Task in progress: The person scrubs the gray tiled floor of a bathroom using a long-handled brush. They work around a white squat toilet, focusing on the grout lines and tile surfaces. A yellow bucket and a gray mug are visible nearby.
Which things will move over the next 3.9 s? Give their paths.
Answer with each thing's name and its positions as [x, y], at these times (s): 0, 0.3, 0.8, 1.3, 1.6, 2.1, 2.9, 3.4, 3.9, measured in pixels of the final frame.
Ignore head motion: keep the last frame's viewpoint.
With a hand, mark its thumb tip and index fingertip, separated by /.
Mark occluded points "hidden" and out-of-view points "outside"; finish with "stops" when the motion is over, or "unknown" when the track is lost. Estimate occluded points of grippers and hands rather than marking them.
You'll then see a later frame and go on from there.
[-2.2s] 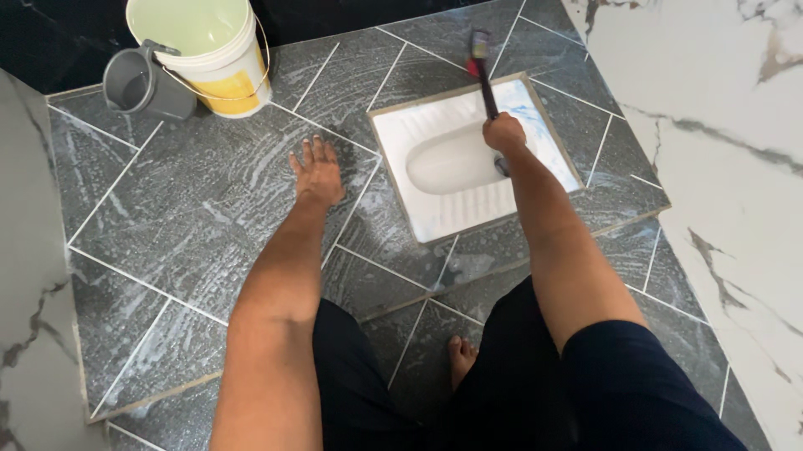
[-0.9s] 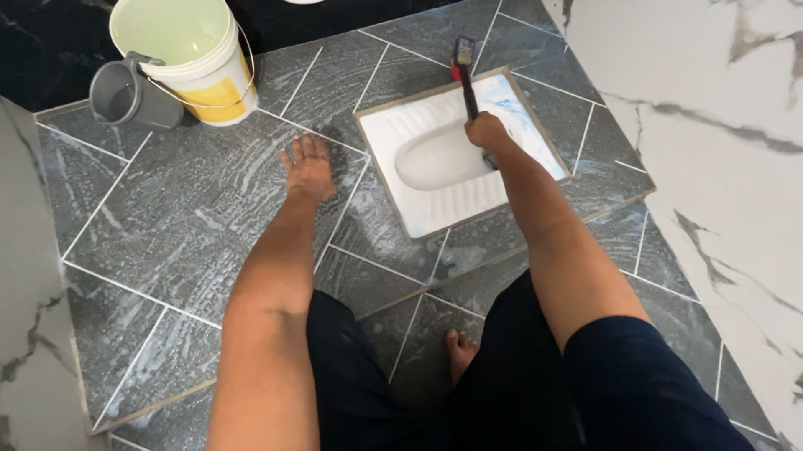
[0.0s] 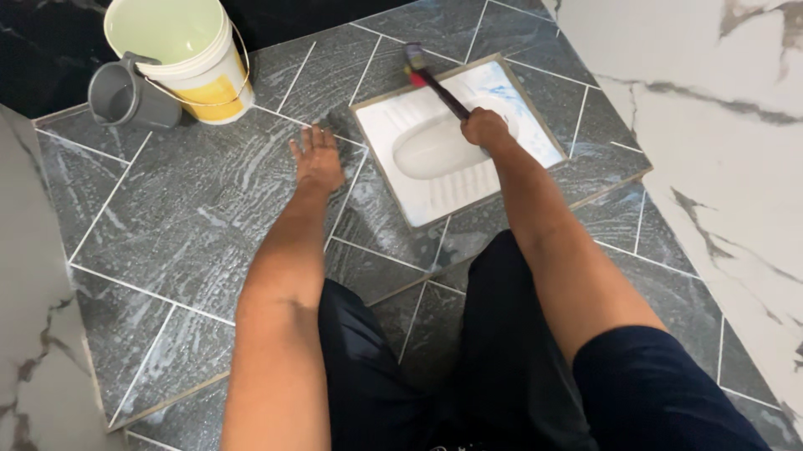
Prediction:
long-handled scrub brush with red bristles: [442, 91] [442, 94] [328, 159] [396, 104] [379, 111] [331, 165] [347, 170] [319, 168] [384, 108]
left hand: [336, 168]/[323, 127] [341, 171]/[330, 131] [340, 168]/[331, 128] [314, 175]/[299, 133] [313, 174]/[296, 132] [324, 174]/[309, 131] [317, 175]/[304, 131] [328, 169]/[312, 128] [306, 178]/[294, 138]
right hand: [464, 122]/[475, 121] [451, 128]/[461, 128] [382, 178]/[386, 171] [412, 134]/[421, 127] [393, 146]/[400, 139] [384, 180]/[392, 174] [407, 198]/[417, 196] [361, 191]/[337, 173] [410, 144]/[405, 124]

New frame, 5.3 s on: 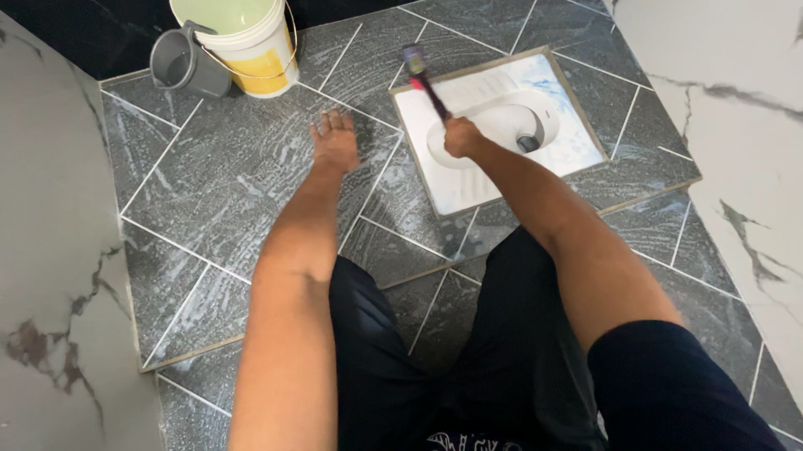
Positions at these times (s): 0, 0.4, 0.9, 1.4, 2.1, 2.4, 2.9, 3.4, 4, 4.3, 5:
long-handled scrub brush with red bristles: [432, 95] [352, 158] [398, 108] [351, 126] [239, 141] [274, 121] [352, 110] [404, 124] [455, 102] [510, 98] [490, 118]
left hand: [351, 153]/[342, 113] [363, 155]/[351, 113] [348, 154]/[340, 114] [328, 166]/[320, 127] [284, 199]/[277, 189] [289, 194]/[284, 186] [304, 189]/[298, 178] [343, 177]/[337, 163] [370, 166]/[373, 144] [358, 171]/[353, 149] [377, 163]/[376, 150]
right hand: [448, 139]/[452, 118] [405, 172]/[384, 155] [428, 140]/[422, 124] [392, 158]/[381, 132] [272, 150]/[293, 156] [305, 135]/[304, 132] [390, 125]/[387, 121] [430, 150]/[426, 132] [483, 133]/[481, 119] [518, 127]/[524, 118] [519, 145]/[516, 128]

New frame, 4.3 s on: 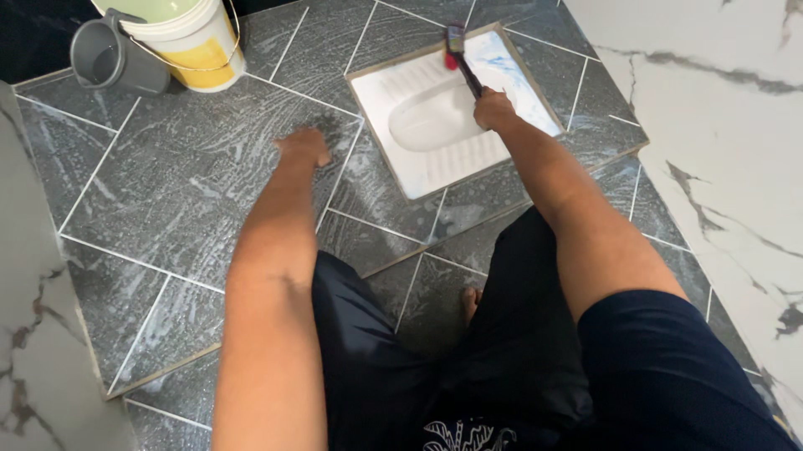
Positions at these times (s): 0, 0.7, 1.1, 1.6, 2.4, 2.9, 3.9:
long-handled scrub brush with red bristles: [468, 75] [450, 96] [524, 81] [571, 110] [520, 64] [562, 105] [534, 63]
left hand: [321, 160]/[313, 138] [340, 150]/[338, 137] [321, 157]/[318, 145] [344, 151]/[341, 137] [347, 152]/[346, 127] [377, 146]/[380, 126] [442, 113]/[437, 77]
right hand: [478, 103]/[484, 94] [482, 122]/[477, 104] [539, 108]/[541, 98] [595, 120]/[594, 117] [525, 95]/[528, 87] [586, 129]/[584, 124] [547, 94]/[550, 90]

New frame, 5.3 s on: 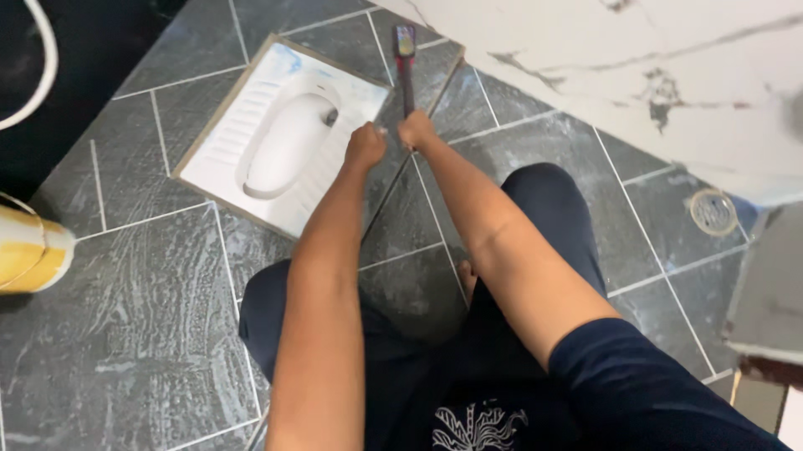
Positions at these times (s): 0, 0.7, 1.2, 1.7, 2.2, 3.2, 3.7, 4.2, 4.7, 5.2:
long-handled scrub brush with red bristles: [406, 83] [416, 65] [398, 73] [436, 81] [350, 76] [406, 80] [322, 75] [397, 72] [330, 43] [354, 19]
left hand: [384, 133]/[371, 127] [399, 115]/[388, 107] [397, 106]/[395, 114] [416, 110]/[408, 105] [358, 109]/[349, 109] [391, 114]/[383, 112] [347, 109]/[333, 109] [383, 112]/[375, 100] [345, 79]/[335, 77] [371, 53]/[361, 55]
right hand: [403, 124]/[409, 128] [423, 97]/[432, 110] [440, 110]/[443, 88] [460, 105]/[475, 64] [459, 106]/[470, 69] [449, 107]/[456, 71] [452, 106]/[455, 73] [449, 108]/[453, 75] [451, 104]/[455, 73] [453, 91]/[461, 53]

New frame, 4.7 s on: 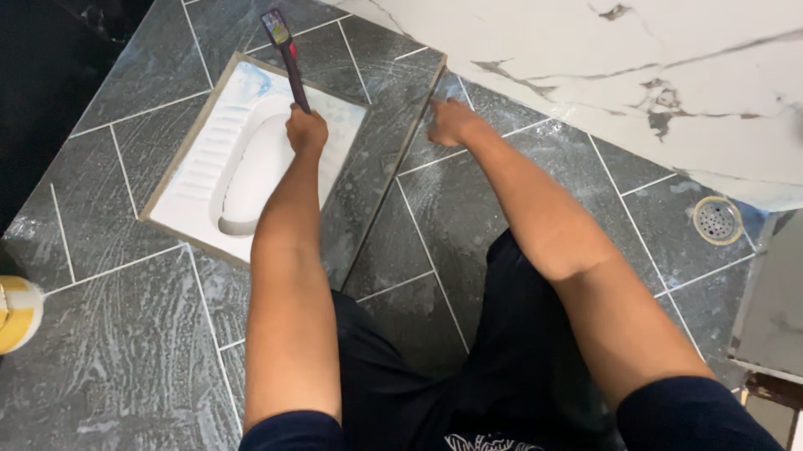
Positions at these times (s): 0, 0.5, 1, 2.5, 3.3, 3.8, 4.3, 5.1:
long-handled scrub brush with red bristles: [294, 74] [320, 43] [383, 66] [330, 75] [339, 68] [417, 102] [338, 93] [319, 98]
left hand: [314, 112]/[303, 110] [342, 79]/[331, 81] [405, 110]/[399, 106] [339, 118]/[332, 112] [349, 114]/[341, 108] [425, 152]/[422, 146] [351, 133]/[345, 128] [339, 137]/[331, 134]
right hand: [432, 137]/[434, 100] [432, 125]/[439, 81] [443, 121]/[452, 77] [429, 130]/[427, 98] [435, 130]/[434, 100] [432, 130]/[434, 106] [428, 134]/[431, 101] [444, 137]/[443, 105]

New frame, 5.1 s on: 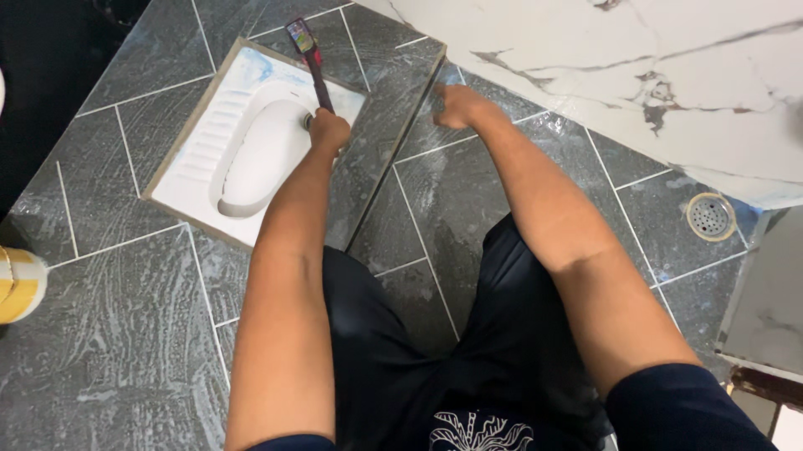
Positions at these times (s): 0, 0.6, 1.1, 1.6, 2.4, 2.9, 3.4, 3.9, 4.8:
long-handled scrub brush with red bristles: [317, 80] [355, 75] [372, 69] [313, 79] [307, 84] [383, 93] [321, 83] [376, 87] [355, 42]
left hand: [336, 119]/[329, 116] [353, 124]/[342, 117] [377, 122]/[362, 111] [337, 120]/[328, 120] [321, 131]/[308, 121] [364, 140]/[354, 124] [335, 127]/[321, 120] [357, 134]/[348, 118] [385, 87]/[372, 80]
right hand: [438, 120]/[438, 90] [436, 120]/[437, 89] [427, 117]/[428, 86] [435, 118]/[437, 80] [432, 120]/[436, 83] [432, 121]/[433, 85] [438, 122]/[440, 84] [432, 120]/[435, 82] [429, 101]/[434, 59]

